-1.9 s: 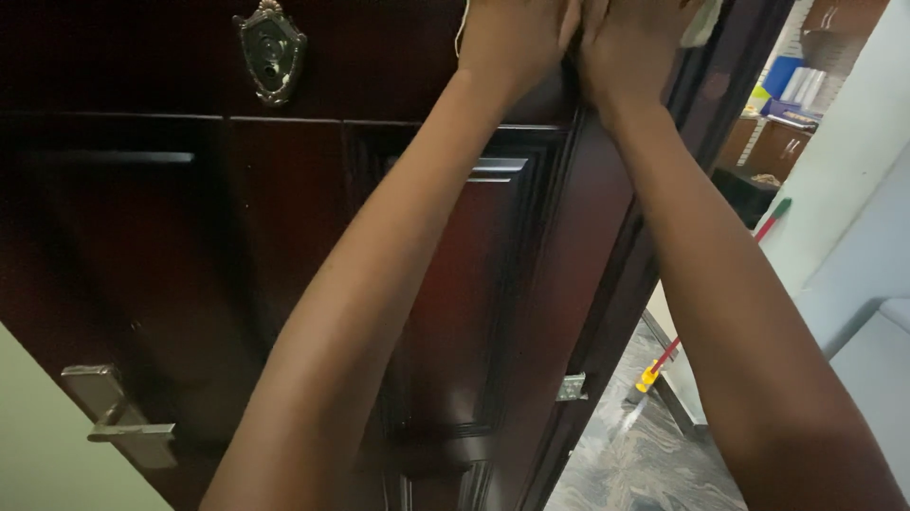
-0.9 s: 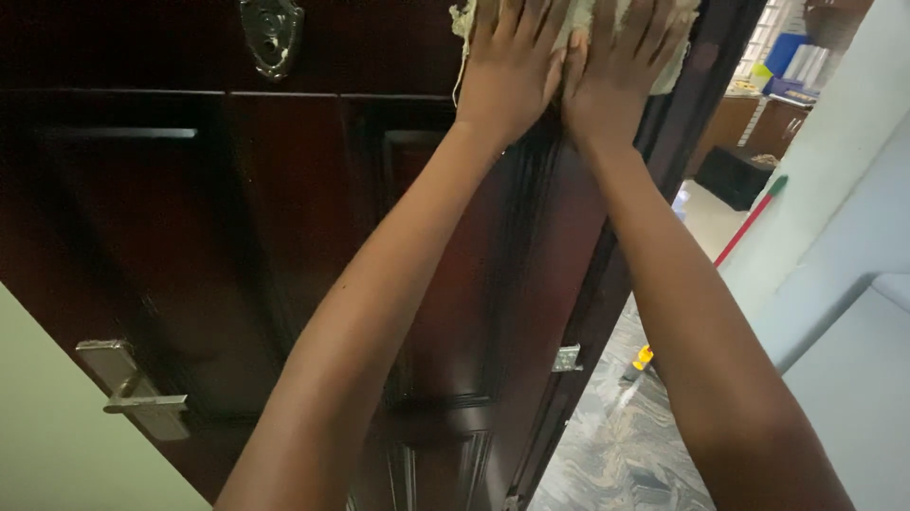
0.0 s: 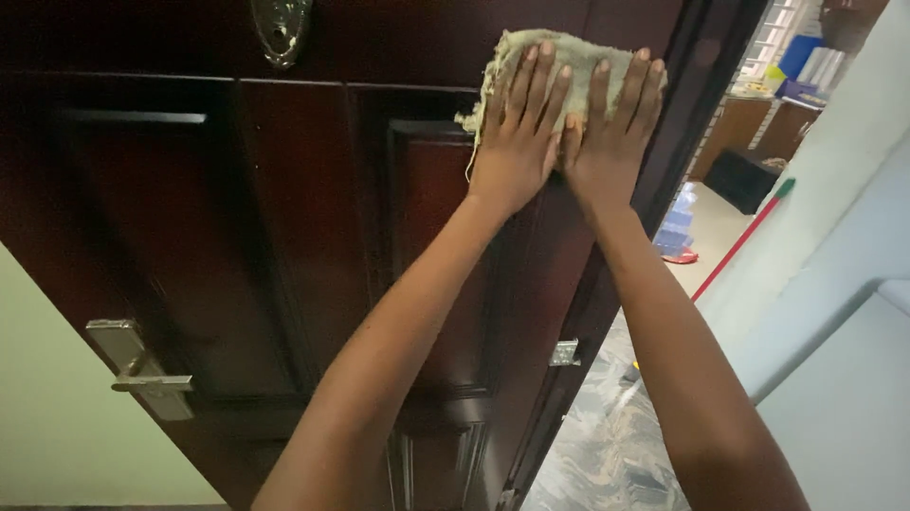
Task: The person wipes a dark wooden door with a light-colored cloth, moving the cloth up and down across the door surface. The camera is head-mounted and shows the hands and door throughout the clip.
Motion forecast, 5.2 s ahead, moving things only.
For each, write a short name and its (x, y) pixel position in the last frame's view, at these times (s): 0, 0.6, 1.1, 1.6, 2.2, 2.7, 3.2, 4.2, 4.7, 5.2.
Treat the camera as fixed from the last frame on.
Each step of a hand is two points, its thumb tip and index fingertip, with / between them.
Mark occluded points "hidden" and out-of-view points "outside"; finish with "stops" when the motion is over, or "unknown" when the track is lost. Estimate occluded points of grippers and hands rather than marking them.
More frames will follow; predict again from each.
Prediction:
frayed beige cloth: (570, 88) (569, 130) (563, 165) (554, 217) (569, 194) (556, 242) (542, 293) (536, 294) (538, 224) (536, 262)
left hand: (563, 131)/(564, 65) (565, 167)/(565, 109) (560, 197)/(559, 145) (552, 241)/(546, 196) (580, 219)/(579, 177) (565, 267)/(564, 233) (546, 316)/(551, 284) (533, 313)/(537, 280) (532, 252)/(521, 218) (525, 288)/(514, 254)
right hand: (575, 113)/(604, 63) (576, 149)/(605, 104) (574, 179)/(599, 138) (569, 226)/(618, 189) (599, 208)/(624, 187) (588, 249)/(608, 229) (566, 297)/(582, 280) (562, 321)/(580, 296) (550, 244)/(556, 206) (541, 277)/(552, 244)

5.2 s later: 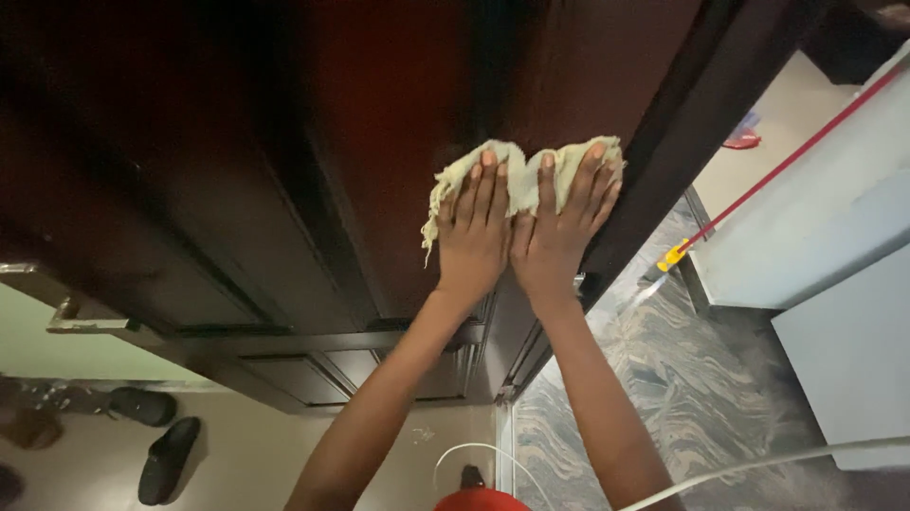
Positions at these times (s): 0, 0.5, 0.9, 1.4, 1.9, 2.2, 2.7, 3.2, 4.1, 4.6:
frayed beige cloth: (526, 182) (519, 233) (514, 265) (499, 309) (471, 333) (457, 336) (419, 337) (397, 340) (351, 339) (385, 339)
left hand: (512, 213)/(499, 169) (510, 257)/(495, 222) (506, 289)/(491, 255) (485, 342)/(479, 310) (467, 368)/(463, 346) (451, 368)/(444, 335) (412, 365)/(409, 331) (395, 371)/(390, 335) (366, 369)/(353, 339) (400, 369)/(392, 358)
right hand: (530, 205)/(547, 159) (527, 246)/(546, 213) (529, 278)/(545, 245) (511, 327)/(515, 291) (477, 356)/(477, 317) (455, 352)/(469, 317) (432, 357)/(433, 323) (406, 361)/(407, 322) (370, 371)/(364, 337) (404, 372)/(397, 338)

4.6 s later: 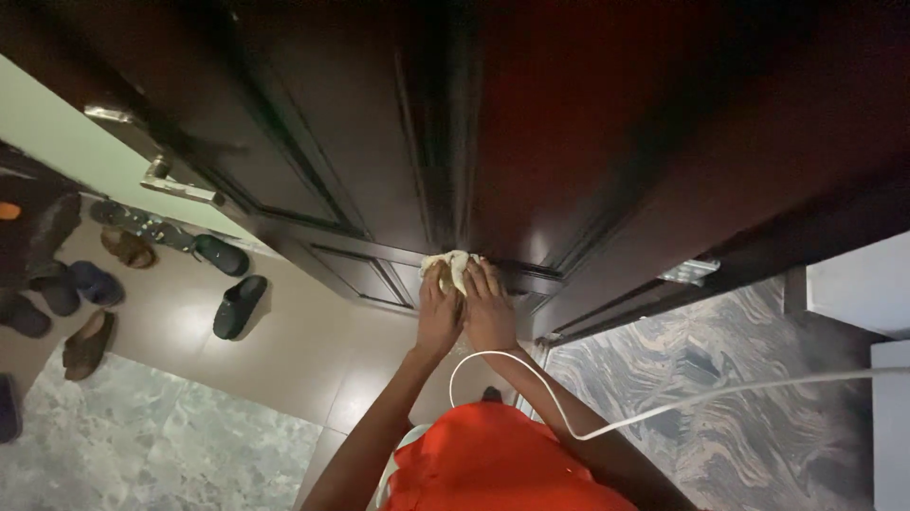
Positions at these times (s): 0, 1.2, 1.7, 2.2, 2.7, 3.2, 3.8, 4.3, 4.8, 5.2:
frayed beige cloth: (454, 268) (534, 280) (486, 276) (435, 251) (427, 150) (415, 191) (350, 80) (368, 150) (394, 212) (405, 230)
left hand: (461, 301)/(456, 288) (525, 308)/(532, 285) (478, 304)/(487, 274) (451, 278)/(422, 242) (449, 170)/(407, 126) (431, 205)/(400, 167) (375, 109)/(313, 50) (388, 169)/(340, 123) (411, 219)/(369, 193) (418, 238)/(377, 215)
right hand: (466, 306)/(466, 271) (544, 313)/(547, 287) (498, 309)/(499, 284) (468, 280)/(461, 243) (461, 193)/(440, 166) (444, 239)/(431, 200) (411, 148)/(379, 93) (407, 189)/(381, 157) (427, 243)/(407, 216) (433, 262)/(412, 235)

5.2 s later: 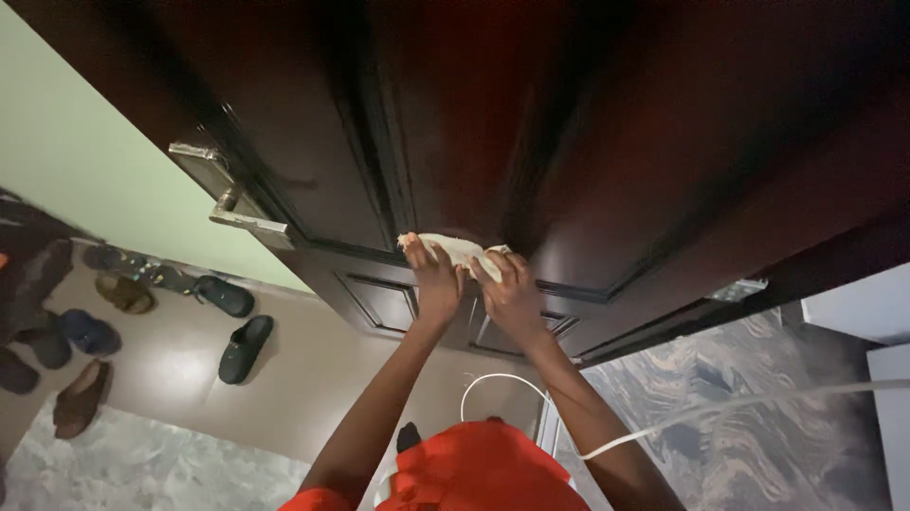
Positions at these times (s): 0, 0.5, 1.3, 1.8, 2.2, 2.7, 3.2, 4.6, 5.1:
frayed beige cloth: (458, 254) (469, 266) (572, 295) (561, 296) (521, 290) (513, 289) (551, 293) (518, 327) (491, 259)
left hand: (463, 263)/(432, 241) (471, 282)/(455, 258) (545, 319)/(558, 290) (532, 331)/(553, 291) (498, 322)/(508, 288) (502, 319)/(499, 282) (533, 323)/(539, 288) (496, 344)/(486, 322) (438, 269)/(429, 257)
right hand: (487, 284)/(471, 258) (493, 297)/(479, 269) (582, 318)/(573, 292) (580, 324)/(571, 294) (543, 317)/(529, 286) (536, 314)/(522, 289) (572, 322)/(560, 291) (538, 325)/(541, 304) (533, 255)/(536, 240)

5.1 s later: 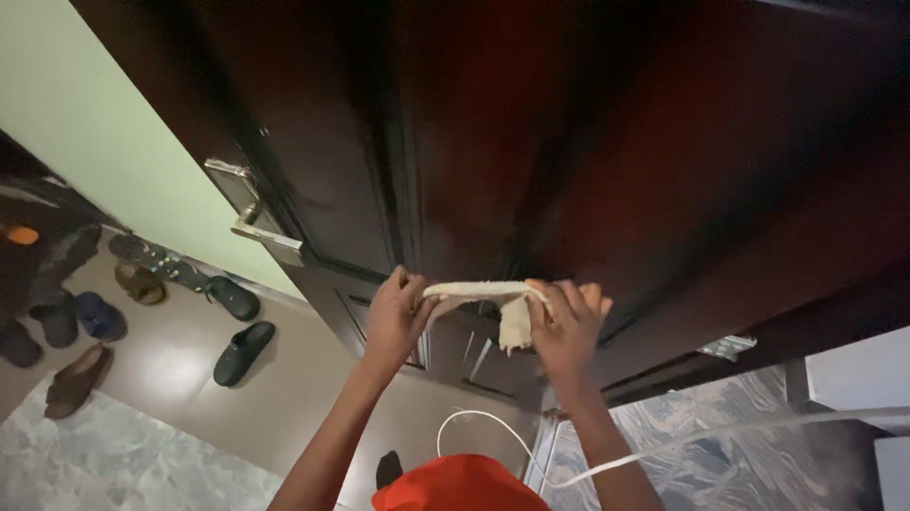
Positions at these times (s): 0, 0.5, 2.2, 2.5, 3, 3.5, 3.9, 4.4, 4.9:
frayed beige cloth: (486, 298) (444, 245) (365, 27) (317, 34) (301, 50) (296, 91) (293, 120) (240, 23) (285, 3)
left hand: (435, 301)/(428, 289) (401, 224)/(409, 218) outside outside (335, 31)/outside (332, 92)/(282, 38) (343, 120)/(273, 71) (294, 12)/outside outside
right hand: (526, 300)/(530, 286) (509, 238)/(508, 222) unknown

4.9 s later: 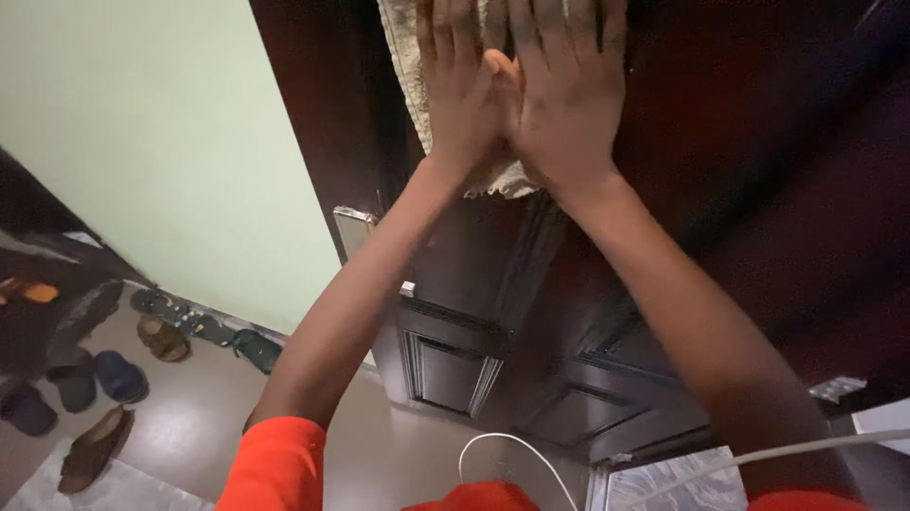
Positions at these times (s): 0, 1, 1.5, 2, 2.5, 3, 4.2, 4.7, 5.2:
frayed beige cloth: (483, 71) (673, 72) (664, 57) (681, 51) (722, 42) (725, 74) (782, 70) (869, 10) outside
left hand: (520, 52)/outside (715, 95)/(759, 29) (686, 62)/outside (717, 59)/outside (726, 30)/outside (747, 85)/(797, 12) (799, 73)/outside outside outside
right hand: (497, 56)/outside (675, 96)/(809, 30) (557, 180)/(647, 87) (622, 144)/(680, 44) (689, 101)/outside (721, 113)/(796, 24) (794, 85)/outside (885, 27)/outside outside

